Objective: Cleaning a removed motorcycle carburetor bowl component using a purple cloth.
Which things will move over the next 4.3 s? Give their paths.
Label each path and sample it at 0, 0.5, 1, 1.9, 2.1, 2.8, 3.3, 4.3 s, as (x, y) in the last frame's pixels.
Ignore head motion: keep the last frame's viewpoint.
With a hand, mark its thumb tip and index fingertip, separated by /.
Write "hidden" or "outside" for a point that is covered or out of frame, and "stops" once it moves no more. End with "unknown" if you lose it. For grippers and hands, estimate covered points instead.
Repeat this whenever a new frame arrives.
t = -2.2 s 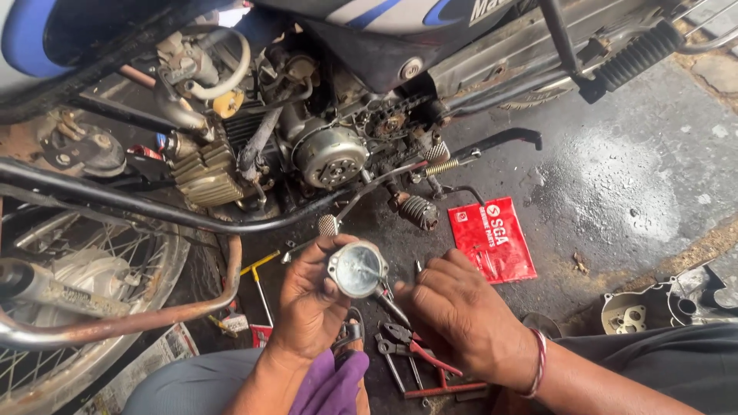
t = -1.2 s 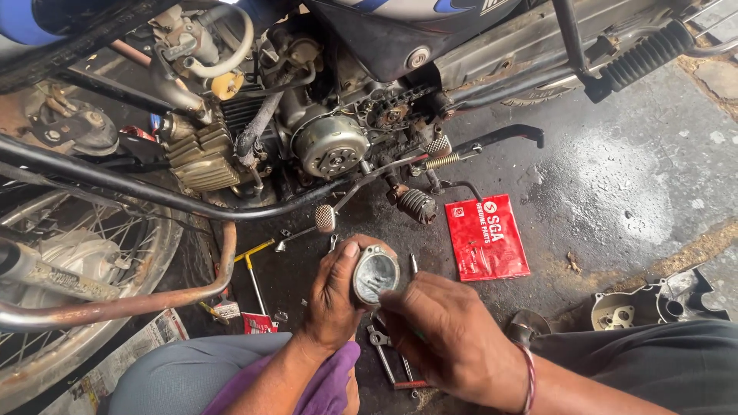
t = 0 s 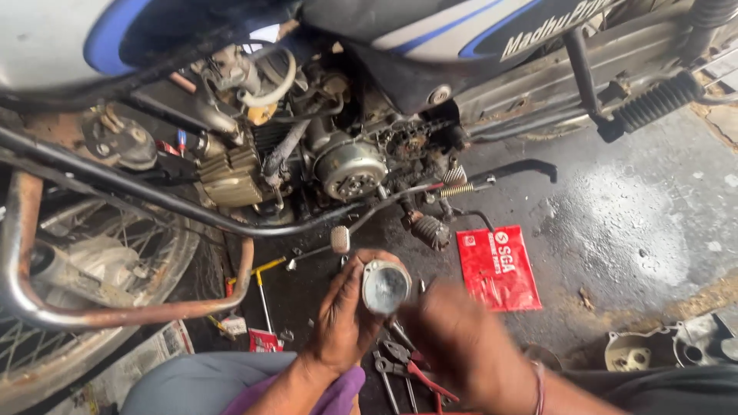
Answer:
round metal carburetor bowl: (385, 287) (385, 286) (391, 272) (394, 280) (396, 275) (390, 273) (381, 274) (379, 275)
small green-handled screwdriver: hidden hidden hidden (416, 270) (445, 268) (415, 281) (411, 284) (401, 291)
left hand: (351, 266)/(387, 262) (353, 270)/(387, 261) (357, 271)/(378, 251) (376, 285)/(378, 253) (375, 290)/(375, 255) (369, 281)/(372, 253) (359, 281)/(365, 253) (357, 265)/(378, 251)
right hand: (420, 332)/(402, 306) (418, 307)/(416, 288) (411, 313)/(405, 294) (432, 304)/(422, 283) (429, 292)/(428, 275) (429, 321)/(414, 292) (417, 322)/(410, 306) (421, 335)/(403, 301)

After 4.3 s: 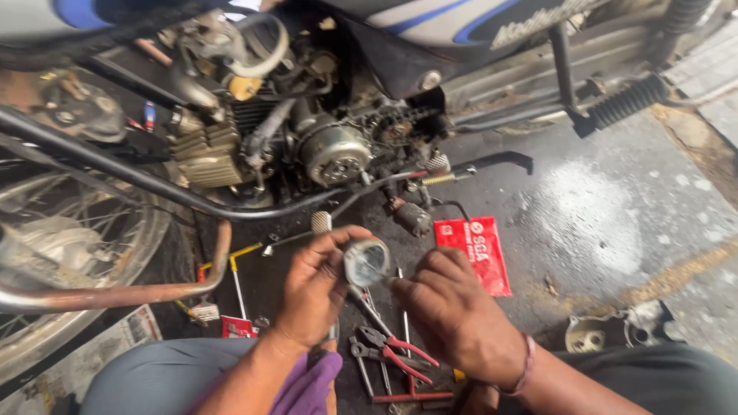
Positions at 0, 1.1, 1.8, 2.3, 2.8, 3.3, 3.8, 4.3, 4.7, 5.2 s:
round metal carburetor bowl: (366, 263) (362, 275) (358, 285) (356, 276) (363, 279) (364, 279) (360, 280) (346, 260) (352, 264) (352, 263)
small green-handled screwdriver: (390, 278) (407, 301) (389, 284) (388, 268) (399, 271) (409, 281) (392, 280) (381, 290) (379, 296) (388, 284)
left hand: (344, 252)/(365, 238) (328, 243)/(354, 244) (338, 243)/(373, 267) (335, 237)/(368, 257) (336, 239)/(370, 255) (333, 240)/(369, 257) (335, 241)/(372, 261) (313, 231)/(343, 242) (317, 234)/(345, 242) (320, 232)/(351, 245)
right hand: (408, 322)/(392, 288) (404, 311)/(395, 289) (406, 294)/(405, 280) (409, 292)/(404, 275) (409, 284)/(407, 275) (406, 284)/(405, 277) (409, 295)/(400, 279) (403, 301)/(395, 283) (395, 309)/(386, 287) (405, 303)/(397, 281)

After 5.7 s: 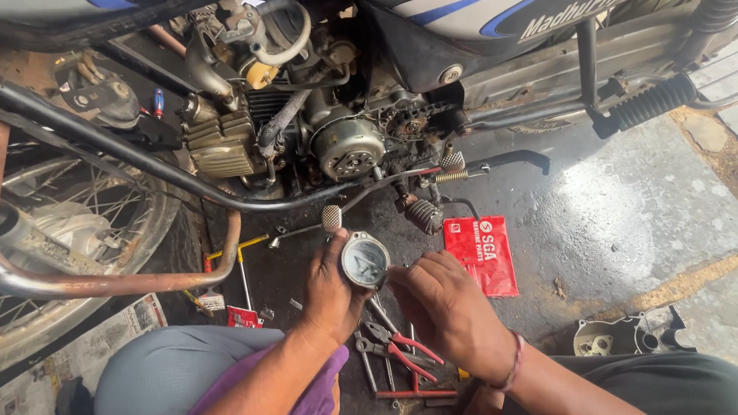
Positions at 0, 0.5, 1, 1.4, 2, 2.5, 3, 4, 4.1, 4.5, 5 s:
round metal carburetor bowl: (364, 261) (364, 259) (364, 266) (361, 264) (361, 271) (344, 252) (360, 266) (364, 269) (363, 268) (362, 271) (365, 262)
small green-handled screwdriver: (386, 272) (389, 282) (385, 290) (394, 270) (398, 275) (393, 277) (389, 279) (404, 268) (404, 266) (395, 301) (394, 288)
left hand: (339, 235)/(354, 239) (336, 231)/(369, 246) (337, 225)/(363, 244) (340, 225)/(361, 246) (334, 229)/(359, 244) (315, 224)/(342, 234) (350, 221)/(359, 255) (358, 269)/(375, 255) (356, 273)/(374, 253) (360, 286)/(373, 245) (360, 280)/(372, 241)
right hand: (403, 298)/(392, 274) (410, 323)/(393, 286) (409, 311)/(401, 289) (409, 304)/(409, 296) (421, 294)/(412, 276) (414, 305)/(416, 304) (409, 313)/(398, 292) (427, 287)/(415, 268) (428, 290)/(413, 266) (412, 314)/(411, 308) (407, 322)/(405, 307)

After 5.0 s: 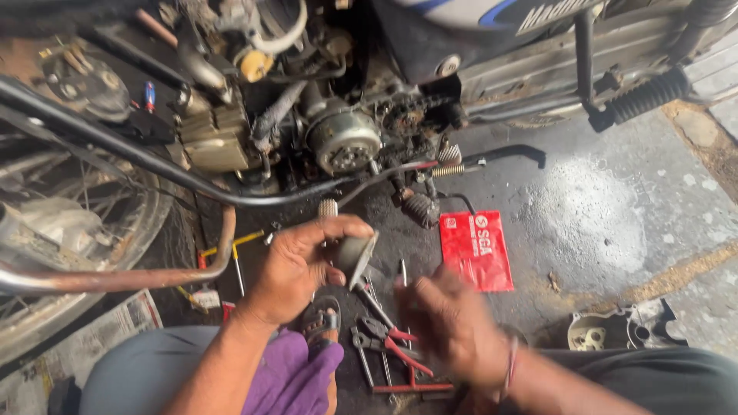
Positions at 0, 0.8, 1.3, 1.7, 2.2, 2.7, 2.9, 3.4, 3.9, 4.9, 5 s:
round metal carburetor bowl: (357, 257) (365, 258) (378, 243) (339, 205) (301, 179) (306, 133) (323, 127) (344, 111) (341, 93) (349, 111) (354, 111)
small green-handled screwdriver: (385, 282) (378, 259) (411, 226) (424, 251) (441, 281) (457, 311) stops
pale rubber fuel hose: (297, 23) (297, 23) (297, 23) (297, 23) (297, 23) (297, 23) (297, 23) outside outside (343, 48) (343, 48)
left hand: (352, 275)/(365, 235) (346, 264)/(368, 224) (358, 238)/(358, 227) (310, 192)/(337, 201) (270, 174)/(300, 174) (319, 144)/(315, 127) (335, 135)/(324, 121) (351, 133)/(340, 99) (352, 104)/(344, 87) (356, 126)/(350, 106) (361, 128)/(350, 101)
right hand: (399, 317)/(398, 302) (391, 275)/(392, 274) (421, 251)/(416, 247) (488, 260)/(490, 261) (494, 255)/(490, 249) (422, 233)/(420, 224) (379, 91)/(377, 102) (342, 48)/(351, 41) (335, 46)/(342, 31) (300, 17)/(285, 20) (277, 47)/(299, 21)

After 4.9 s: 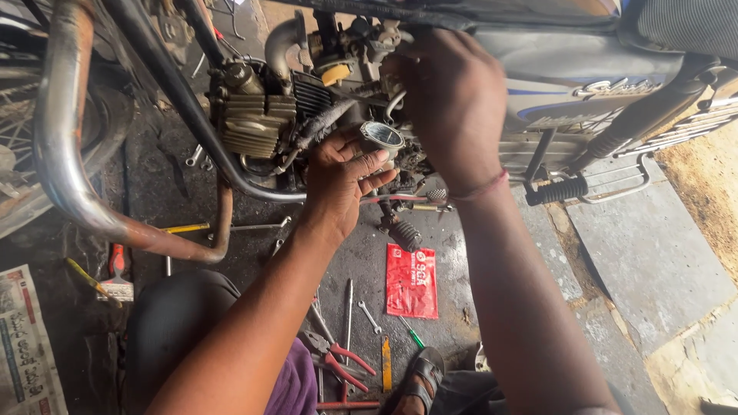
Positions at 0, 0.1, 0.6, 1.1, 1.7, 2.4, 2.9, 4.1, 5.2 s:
round metal carburetor bowl: (381, 138) (382, 140) (375, 140) (374, 138) (374, 136) (370, 140) (400, 245) (408, 286) (417, 286)
left hand: (385, 153)/(380, 134) (386, 156)/(378, 130) (381, 158)/(368, 127) (377, 158)/(366, 128) (378, 155)/(365, 122) (376, 160)/(361, 121) (386, 261)/(396, 225) (368, 204)/(377, 209) (367, 203)/(377, 208)
right hand: (419, 58)/(410, 55) (369, 68)/(399, 57) (385, 46)/(384, 48) (386, 39)/(385, 30) (376, 44)/(383, 42) (362, 68)/(370, 51) (400, 272)/(418, 217) (396, 301)/(410, 277) (407, 311)/(411, 273)

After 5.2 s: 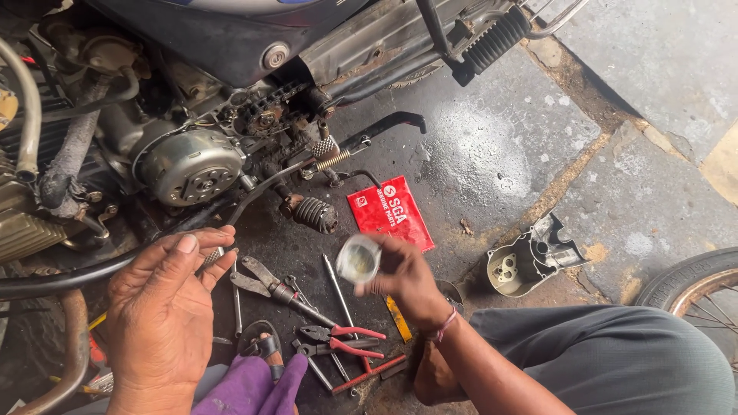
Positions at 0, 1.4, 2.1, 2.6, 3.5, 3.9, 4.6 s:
round metal carburetor bowl: (359, 259) (483, 201) (300, 324) (281, 320) (216, 393) outside (139, 389)
purple cloth: (251, 387) (251, 387) (251, 387) (251, 387) (251, 387) (251, 387) outside
left hand: (182, 245)/(201, 241) (200, 278)/(208, 260) (269, 372)/(291, 290) (264, 351)/(262, 310) (210, 401)/(168, 377) outside outside/(99, 374)
right hand: (353, 298)/(349, 246) (472, 206)/(477, 191) (308, 374)/(297, 283) (302, 328)/(287, 294) (283, 372)/(277, 372) (287, 381)/(297, 393) (273, 351)/(268, 349)

